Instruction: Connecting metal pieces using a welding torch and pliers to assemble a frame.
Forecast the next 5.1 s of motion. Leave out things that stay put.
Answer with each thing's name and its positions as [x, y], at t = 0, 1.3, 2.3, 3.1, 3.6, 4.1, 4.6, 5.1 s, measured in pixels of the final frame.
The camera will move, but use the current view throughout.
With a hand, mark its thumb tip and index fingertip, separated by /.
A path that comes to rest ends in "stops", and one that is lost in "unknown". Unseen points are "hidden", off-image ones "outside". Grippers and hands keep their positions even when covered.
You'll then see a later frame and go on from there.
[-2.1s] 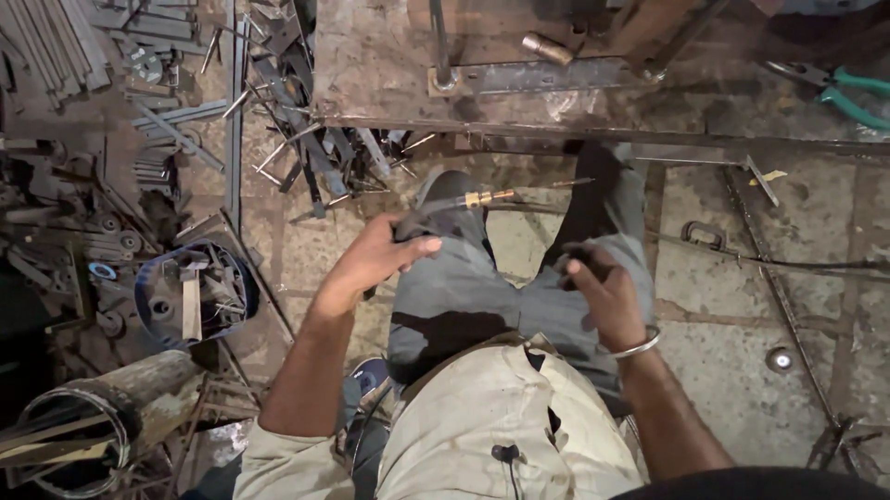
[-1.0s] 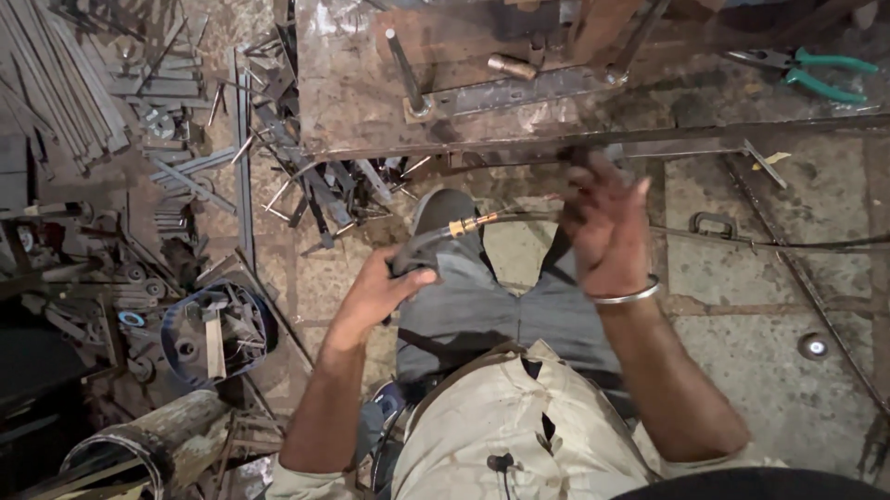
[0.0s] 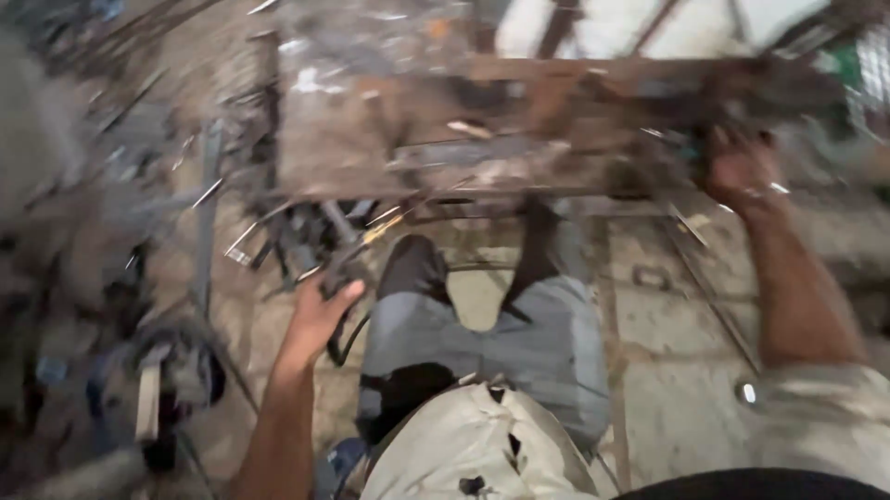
black welding torch with brass end: [342, 264] [289, 273] [300, 264] [397, 270] [575, 378] [472, 358] stops
green-handled long-nose pliers: [684, 142] [370, 194] [382, 194] [415, 212] [638, 342] [611, 321] [583, 298] [499, 268]
left hand: [357, 285]/[352, 276] [334, 274]/[334, 285] [337, 264]/[338, 277] [488, 267]/[459, 209] [582, 326]/[572, 281] [503, 318]/[496, 301] [368, 153]/[358, 147] [333, 190]/[342, 180]
right hand: [704, 156]/[708, 141] [384, 221]/[379, 213] [376, 207]/[391, 217] [421, 301]/[416, 276] [655, 353]/[622, 339] unknown

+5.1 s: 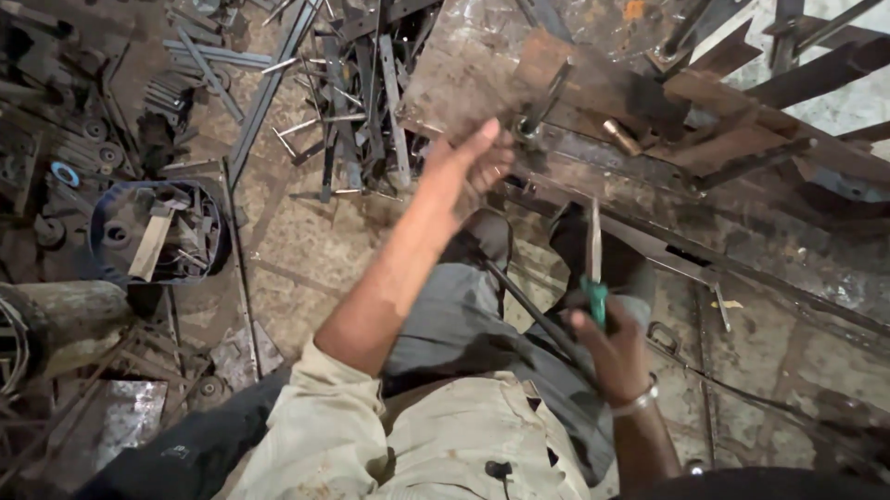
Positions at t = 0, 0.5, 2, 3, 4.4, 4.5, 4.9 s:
green-handled long-nose pliers: [594, 282] [615, 187] [576, 259] [569, 249] [578, 247] stops
small copper contact tip: hidden [551, 195] [527, 213] [534, 218] [529, 194] [534, 200] [544, 225]
left hand: [490, 128]/[494, 121] [540, 196]/[543, 182] [529, 223]/[530, 203] [536, 229]/[526, 216] [526, 211]/[518, 196] [528, 215]/[522, 202] [538, 236]/[533, 221]
right hand: [575, 315]/[576, 307] [578, 221]/[586, 211] [570, 306]/[560, 273] [573, 286]/[574, 269] [563, 287]/[554, 264] stops

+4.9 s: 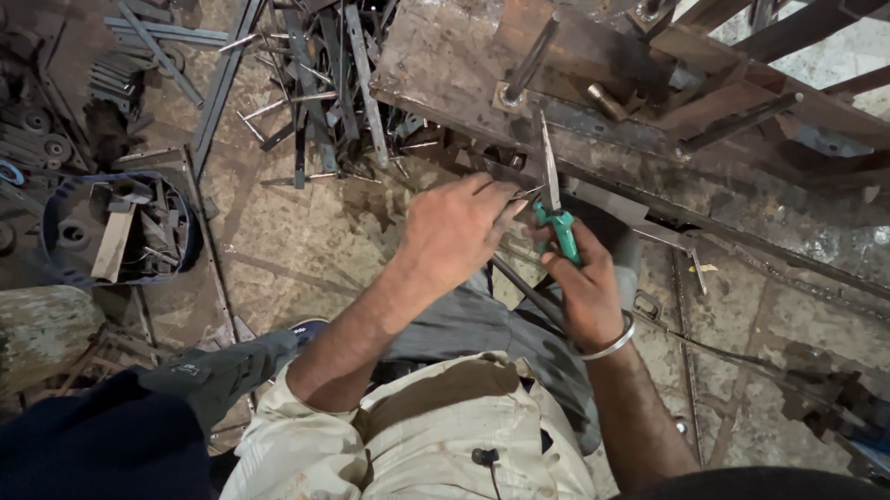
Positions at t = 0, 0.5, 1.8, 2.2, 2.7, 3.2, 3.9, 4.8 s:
green-handled long-nose pliers: [556, 211] [553, 214] [563, 226] [625, 265] [571, 225] [630, 288] [620, 245] [551, 289]
small copper contact tip: [523, 196] [524, 196] [519, 199] [517, 198] [525, 185] [517, 195] [523, 214] [501, 170]
left hand: [518, 208]/[512, 192] [519, 209]/[511, 192] [511, 208]/[520, 189] [511, 200]/[514, 181] [511, 200]/[518, 184] [514, 197]/[513, 180] [523, 225]/[537, 217] [492, 176]/[514, 161]
right hand: [548, 256]/[539, 237] [547, 260]/[535, 234] [560, 258]/[583, 249] [576, 262]/[598, 251] [560, 268]/[577, 256] [601, 270]/[614, 265] [598, 275]/[594, 267] [560, 324]/[538, 319]

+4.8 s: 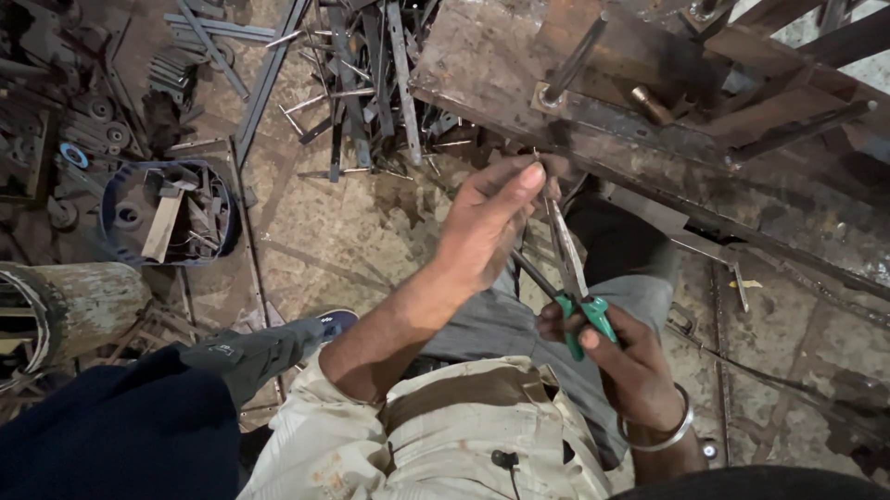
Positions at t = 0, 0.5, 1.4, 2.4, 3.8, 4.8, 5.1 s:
green-handled long-nose pliers: [580, 296] [586, 303] [621, 304] [614, 281] [614, 308] [671, 303] [665, 288]
small copper contact tip: [540, 172] [549, 188] hidden [579, 231] [597, 272] [589, 273] [584, 274]
left hand: [531, 177]/[553, 164] [540, 189]/[562, 188] [490, 120]/[507, 122] [585, 243]/[587, 222] [605, 284]/[591, 271] [584, 275]/[609, 279] [584, 283]/[610, 280]
right hand: [588, 332]/[565, 325] [591, 339]/[571, 331] [628, 328]/[604, 331] [596, 314]/[581, 285] [596, 332]/[611, 320] [649, 323]/[646, 312] [637, 317]/[650, 289]

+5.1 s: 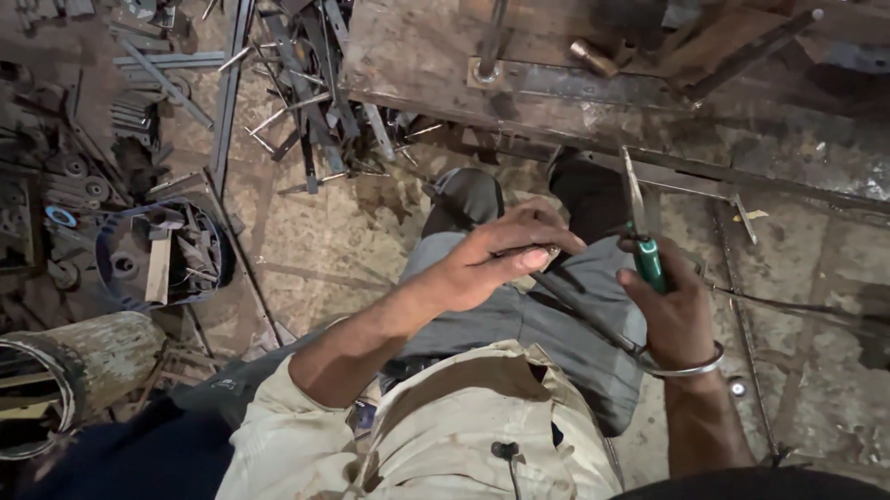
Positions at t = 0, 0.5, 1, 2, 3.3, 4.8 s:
black welding torch with brass end: [595, 322] [595, 322] [595, 322] [769, 221] [449, 236] [451, 239]
green-handled long-nose pliers: [642, 239] [852, 191] [888, 178] stops
small copper contact tip: [542, 250] hidden hidden hidden [618, 213] [576, 218]
left hand: [542, 260]/[572, 249] [499, 211]/[502, 237] [688, 265]/[714, 220] [802, 279]/[822, 220] [464, 261]/[462, 246] [468, 264]/[465, 249]
right hand: [623, 274]/[632, 242] [827, 187]/[822, 191] [777, 247]/[772, 231] [824, 426]/[816, 413] [653, 208]/[627, 199] [595, 221]/[585, 208]

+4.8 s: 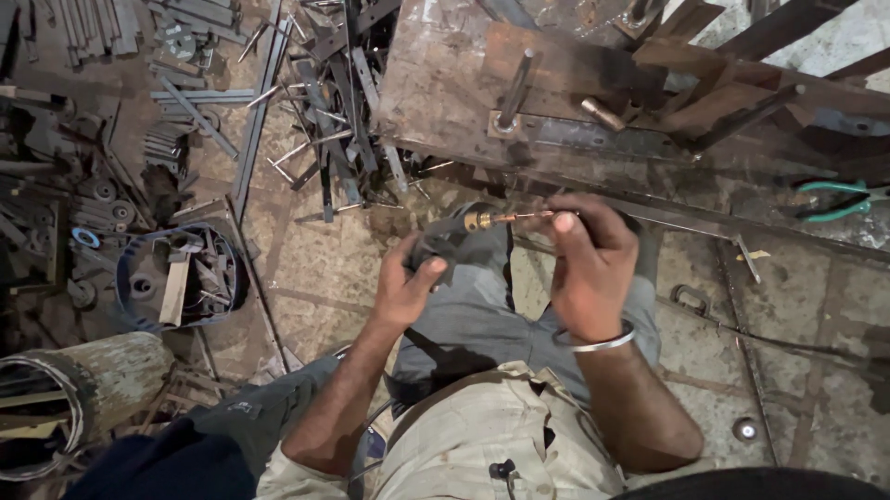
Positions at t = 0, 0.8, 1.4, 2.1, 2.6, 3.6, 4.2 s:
black welding torch with brass end: [434, 240] [444, 245] [448, 247] [445, 240] [450, 231] [464, 222] [454, 228]
left hand: [444, 261]/[443, 247] [458, 267]/[444, 254] [461, 268]/[441, 250] [457, 259]/[443, 250] [464, 255]/[445, 245] [474, 247]/[465, 225] [468, 254]/[468, 233]
right hand: [563, 217]/[554, 205] [552, 208]/[553, 226] [559, 204]/[563, 230] [550, 214]/[544, 218] [551, 200]/[549, 208] [574, 206]/[570, 205] [562, 214]/[564, 190]

